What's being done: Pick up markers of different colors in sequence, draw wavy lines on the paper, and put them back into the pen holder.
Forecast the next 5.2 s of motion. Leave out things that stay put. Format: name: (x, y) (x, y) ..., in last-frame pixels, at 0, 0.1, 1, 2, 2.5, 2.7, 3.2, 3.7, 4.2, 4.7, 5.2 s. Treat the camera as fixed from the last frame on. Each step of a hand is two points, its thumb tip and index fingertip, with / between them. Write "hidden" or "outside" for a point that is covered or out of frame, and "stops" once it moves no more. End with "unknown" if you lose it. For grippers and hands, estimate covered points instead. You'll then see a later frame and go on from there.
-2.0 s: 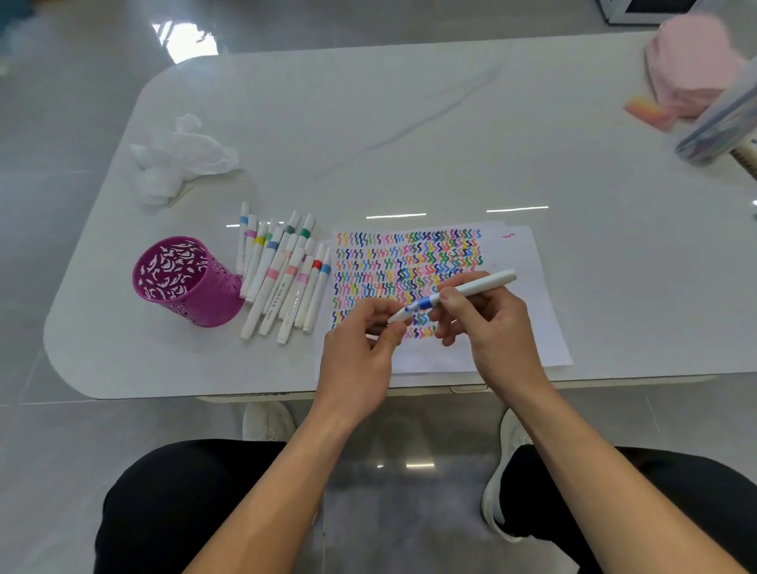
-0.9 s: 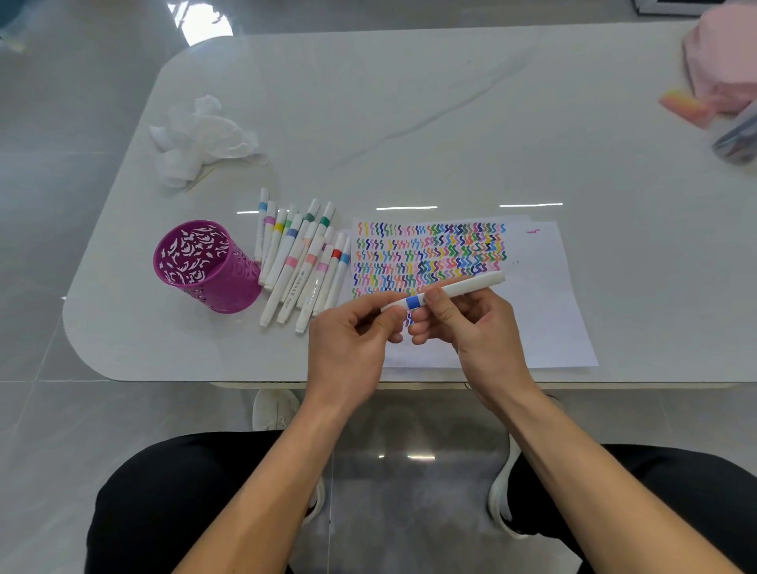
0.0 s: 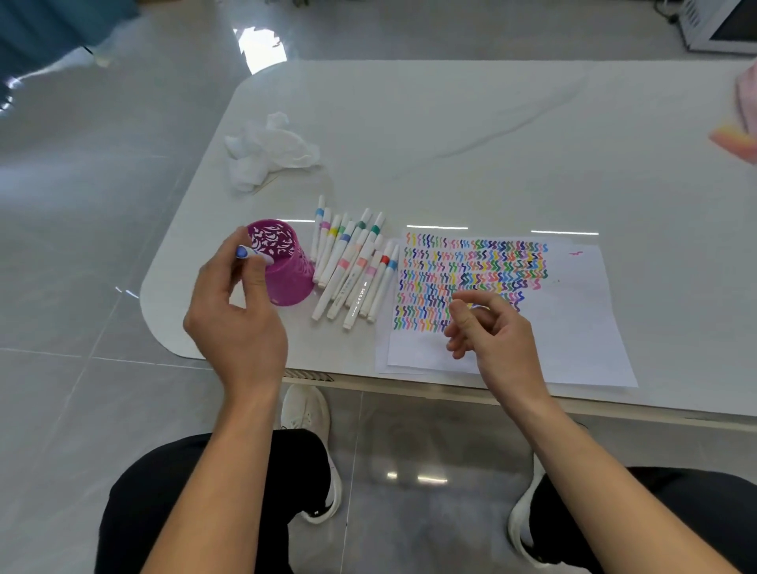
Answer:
white marker with blue band: (255, 256) (261, 262) (278, 263) stops
white marker with pink band: (335, 278) (335, 278) (336, 276) (485, 301) (527, 323) (544, 328) (547, 331) (551, 326) (562, 322) (572, 308) (566, 314)
left hand: (251, 254)/(240, 232) (267, 258)/(257, 239) (337, 306)/(323, 283) (469, 342)/(475, 339) (527, 302)/(522, 284) (533, 299)/(534, 311) (532, 296)/(537, 318) (522, 291)/(529, 309) (502, 315)/(500, 304) (494, 319)/(491, 307) (495, 316)/(488, 305)
right hand: (454, 304)/(452, 299) (453, 304)/(451, 299) (459, 305)/(456, 298) (487, 298)/(475, 307) (527, 321)/(510, 313) (535, 322)/(528, 323) (531, 315)/(535, 326) (527, 306)/(547, 329) (580, 302)/(555, 288) (554, 284)/(550, 284) (540, 291)/(559, 299)

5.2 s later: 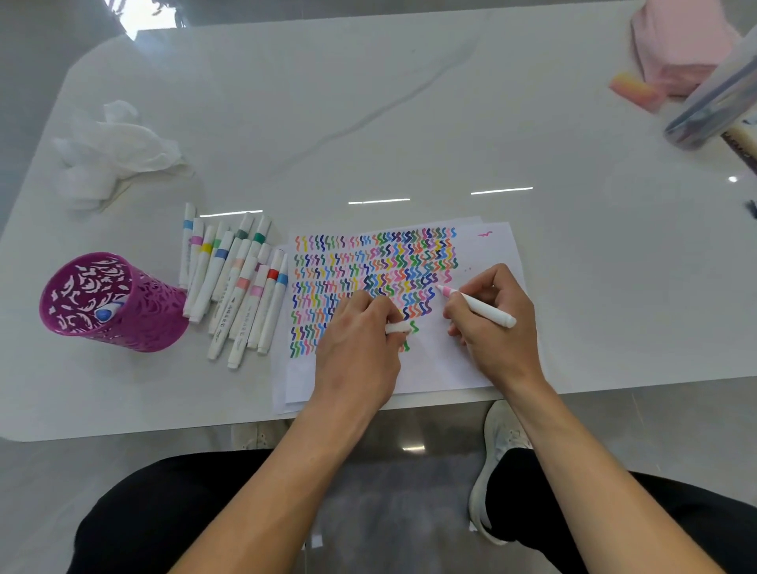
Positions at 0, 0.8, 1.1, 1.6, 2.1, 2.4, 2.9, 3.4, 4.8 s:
white marker with pink band: (479, 308) (483, 312) (478, 315) (465, 313) (479, 301) (461, 303) (458, 304) (450, 305) (74, 294)
left hand: (403, 324)/(395, 312) (399, 325)/(388, 317) (399, 323)/(387, 315) (400, 310)/(395, 309) (395, 303)/(401, 303) (402, 310)/(408, 305) (396, 314)/(406, 302) (392, 312)/(402, 307) (65, 299)/(70, 280)
right hand: (447, 289)/(467, 296) (446, 295)/(470, 305) (443, 303)/(467, 312) (440, 300)/(448, 278) (456, 289)/(445, 295) (442, 294)/(432, 303) (436, 298)/(426, 305) (426, 301)/(414, 308) (426, 297)/(415, 300)

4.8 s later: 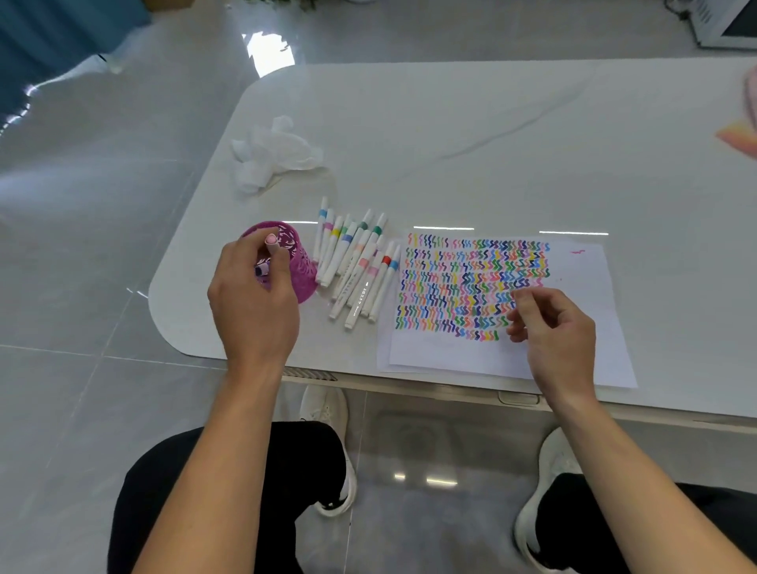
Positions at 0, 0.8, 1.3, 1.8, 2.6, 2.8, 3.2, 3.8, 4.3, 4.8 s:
white marker with pink band: (272, 243) (287, 254) stops
white marker with pale lilac-pink band: (363, 290) (363, 290) (368, 283) (366, 282) (535, 327) (540, 325) (548, 334) (544, 335) (543, 334) (559, 321)
left hand: (276, 242)/(274, 232) (345, 266)/(347, 247) (363, 309)/(352, 297) (360, 295)/(361, 284) (521, 334)/(520, 338) (527, 312)/(520, 296) (524, 317)/(529, 317) (512, 311)/(526, 313) (506, 306)/(520, 306) (500, 287)/(504, 286)
right hand: (524, 292)/(513, 295) (528, 294)/(516, 296) (533, 293)/(524, 294) (526, 296)/(517, 298) (535, 300)/(531, 305) (531, 317)/(532, 320) (528, 329)/(531, 332) (529, 317)/(531, 335) (519, 317)/(537, 342) (546, 304)/(550, 304)

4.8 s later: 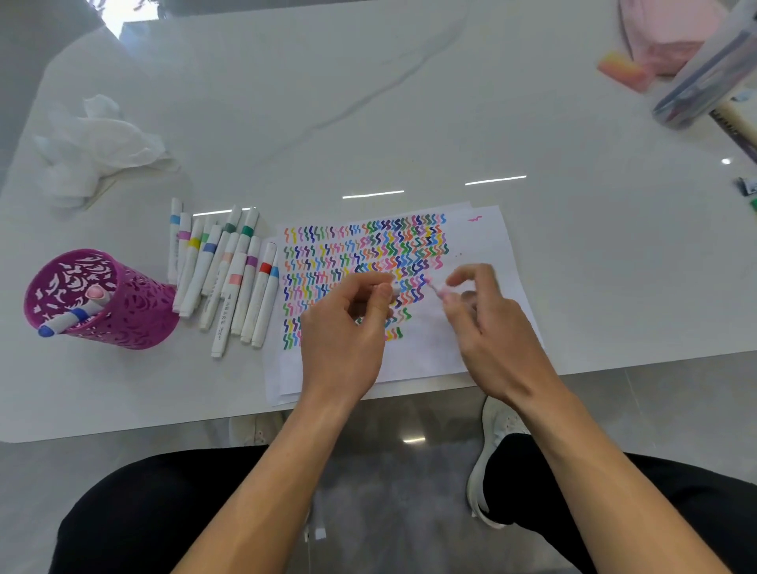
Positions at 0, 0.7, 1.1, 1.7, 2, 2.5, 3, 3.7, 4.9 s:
white marker with pale lilac-pink band: (459, 308) (481, 286) (478, 293) (474, 294) (473, 294) (478, 295) (492, 300) (480, 305) (433, 303)
left hand: (387, 284)/(393, 280) (404, 318)/(400, 312) (402, 319)/(398, 311) (403, 318)/(397, 309) (404, 318)/(398, 308) (404, 319)/(398, 309) (406, 317)/(398, 308) (382, 309)/(400, 307) (361, 314)/(376, 304)
right hand: (441, 293)/(447, 291) (457, 264)/(450, 260) (444, 273)/(469, 282) (439, 273)/(464, 285) (440, 274)/(464, 284) (445, 276)/(469, 288) (456, 273)/(478, 279) (456, 294)/(445, 290) (416, 299)/(408, 304)

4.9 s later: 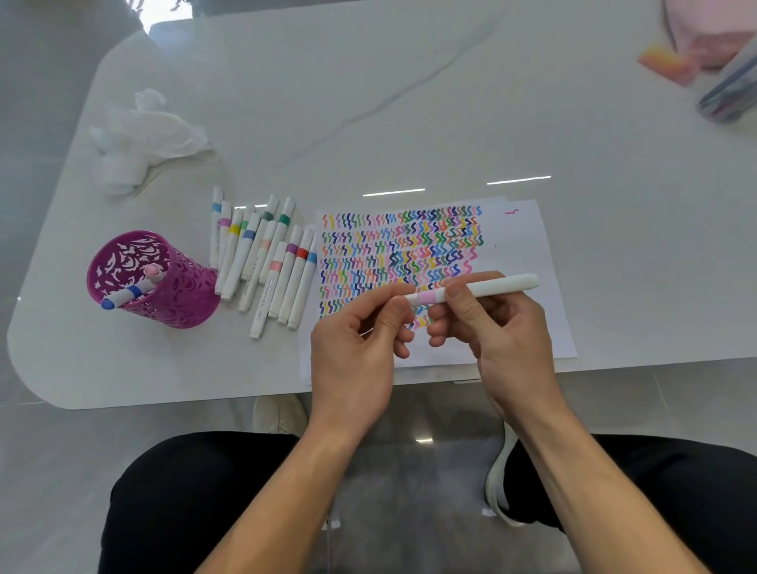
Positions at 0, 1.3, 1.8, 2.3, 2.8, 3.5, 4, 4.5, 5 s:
white marker with pale lilac-pink band: (471, 290) (112, 261) (102, 279) (122, 285) (138, 290) stops
white marker with purple band: (285, 271) (285, 271) (285, 271) (285, 271) (285, 271) (285, 271) (285, 279) (290, 274) (386, 273)
left hand: (398, 299)/(414, 289) (74, 270)/(72, 254) (63, 283)/(42, 250) (150, 286)/(123, 252) (233, 287)/(228, 262) (280, 307)/(267, 290) (286, 315)/(266, 298) (268, 310)/(263, 293) (364, 322)/(365, 306)
right hand: (454, 285)/(445, 290) (415, 291)/(416, 281) (404, 293)/(403, 282) (401, 295)/(400, 285) (412, 294)/(409, 283) (424, 294)/(421, 282) stops

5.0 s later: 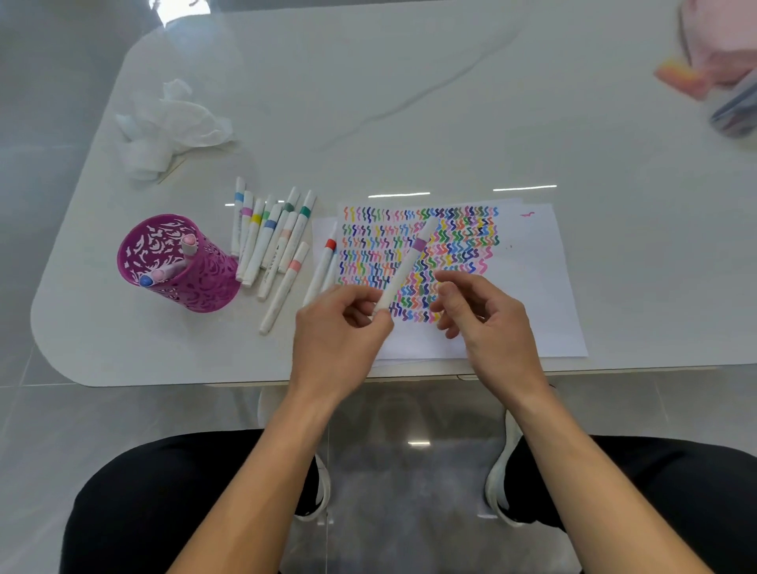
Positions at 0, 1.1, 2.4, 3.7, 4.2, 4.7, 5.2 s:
white marker with purple band: (406, 266) (486, 306) (513, 292) (532, 280) stops
left hand: (383, 312)/(384, 298) (448, 298)/(452, 294) (442, 280)/(440, 272) (440, 292)/(441, 283) stops
right hand: (445, 285)/(435, 276) (476, 313)/(475, 306) (500, 282)/(506, 267) (501, 261)/(522, 270) (497, 268)/(518, 278) (504, 265)/(525, 276) (498, 269)/(522, 276)

